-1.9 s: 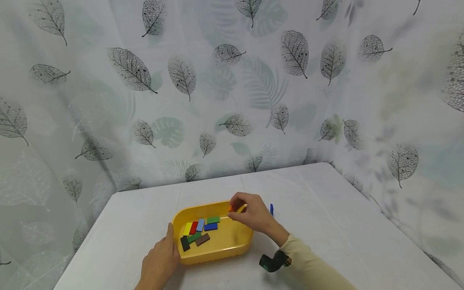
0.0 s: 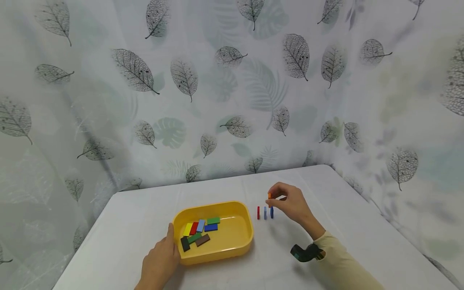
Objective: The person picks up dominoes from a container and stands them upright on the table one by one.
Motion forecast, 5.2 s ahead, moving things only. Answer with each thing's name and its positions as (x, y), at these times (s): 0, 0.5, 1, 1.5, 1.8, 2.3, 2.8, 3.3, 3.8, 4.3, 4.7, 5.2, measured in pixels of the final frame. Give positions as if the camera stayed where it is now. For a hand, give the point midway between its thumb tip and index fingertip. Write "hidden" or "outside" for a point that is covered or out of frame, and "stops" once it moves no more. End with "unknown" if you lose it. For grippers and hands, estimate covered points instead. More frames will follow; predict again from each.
orange domino: (270, 198) (276, 200) (279, 203) (280, 207) stops
right hand: (270, 198) (275, 198) (279, 202) (281, 207) (281, 209) (281, 209) (274, 199) (242, 205) (214, 223) (205, 233) (207, 238) (204, 245)

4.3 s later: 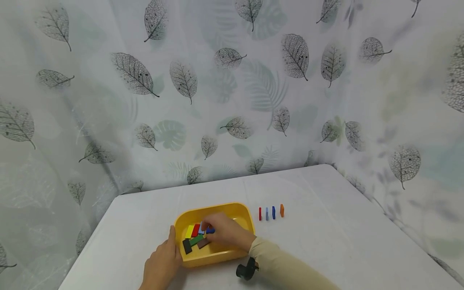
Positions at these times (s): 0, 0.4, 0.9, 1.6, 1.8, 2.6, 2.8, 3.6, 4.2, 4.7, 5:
brown domino: (204, 242) (203, 242) (202, 245) (205, 241) (204, 240) (209, 228) (212, 224) (232, 209) (248, 202) (256, 199) (263, 197)
right hand: (206, 235) (209, 240) (206, 247) (204, 245) (203, 244) (207, 232) (211, 228) (231, 214) (247, 204) (256, 199) (262, 197)

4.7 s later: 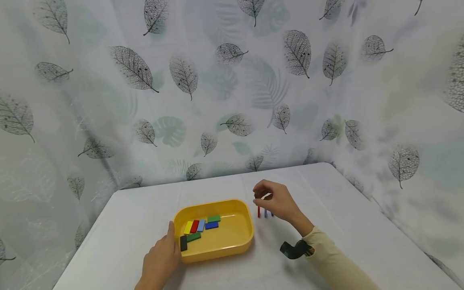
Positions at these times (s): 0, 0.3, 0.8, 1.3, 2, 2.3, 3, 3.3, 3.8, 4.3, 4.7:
brown domino: (256, 197) (262, 194) (275, 193) (284, 194) (287, 201) (287, 204) stops
right hand: (255, 197) (262, 194) (274, 192) (285, 192) (288, 199) (288, 202) (288, 206) (289, 206) (283, 196) (242, 202) (221, 214)

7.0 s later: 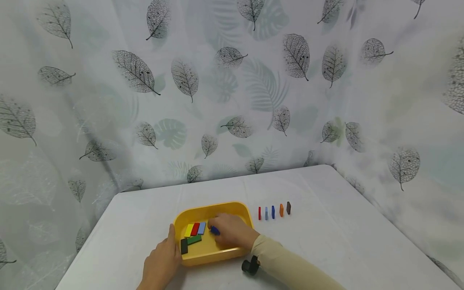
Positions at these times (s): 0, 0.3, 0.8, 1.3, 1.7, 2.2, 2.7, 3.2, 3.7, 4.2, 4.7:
dark blue domino: (215, 230) (214, 230) (212, 227) (215, 223) (223, 220) (236, 213) (243, 211) (248, 211) (254, 212) (257, 217) (258, 221)
right hand: (214, 234) (212, 234) (212, 233) (215, 228) (223, 224) (235, 216) (243, 214) (249, 213) (254, 215) (258, 221) (259, 224)

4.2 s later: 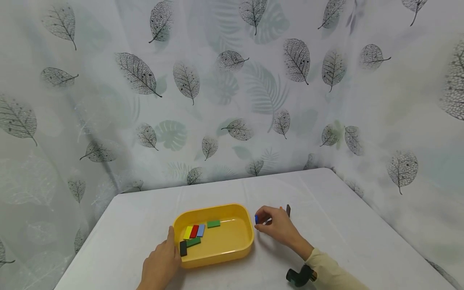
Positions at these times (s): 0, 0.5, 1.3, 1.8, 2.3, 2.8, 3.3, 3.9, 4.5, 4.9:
dark blue domino: (257, 219) (258, 223) (260, 225) stops
right hand: (257, 223) (259, 226) (261, 228) (261, 224) (242, 218) (212, 231) (195, 246) stops

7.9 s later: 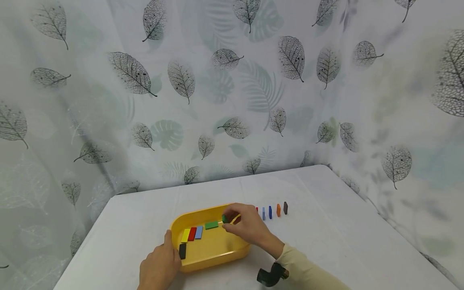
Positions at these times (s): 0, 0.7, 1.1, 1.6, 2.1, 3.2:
green domino: (225, 219) (238, 218) (245, 216) (255, 215) (262, 218) (265, 223)
right hand: (224, 222) (238, 220) (246, 219) (255, 217) (262, 220) (265, 223)

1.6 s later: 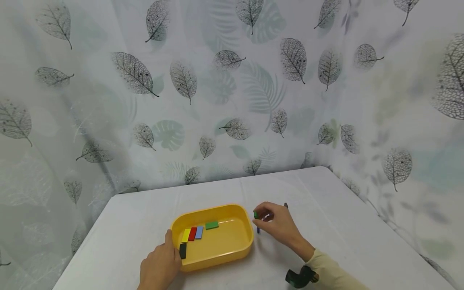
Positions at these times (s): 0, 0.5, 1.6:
green domino: (256, 215) (263, 218) (266, 223)
right hand: (256, 218) (262, 221) (266, 224)

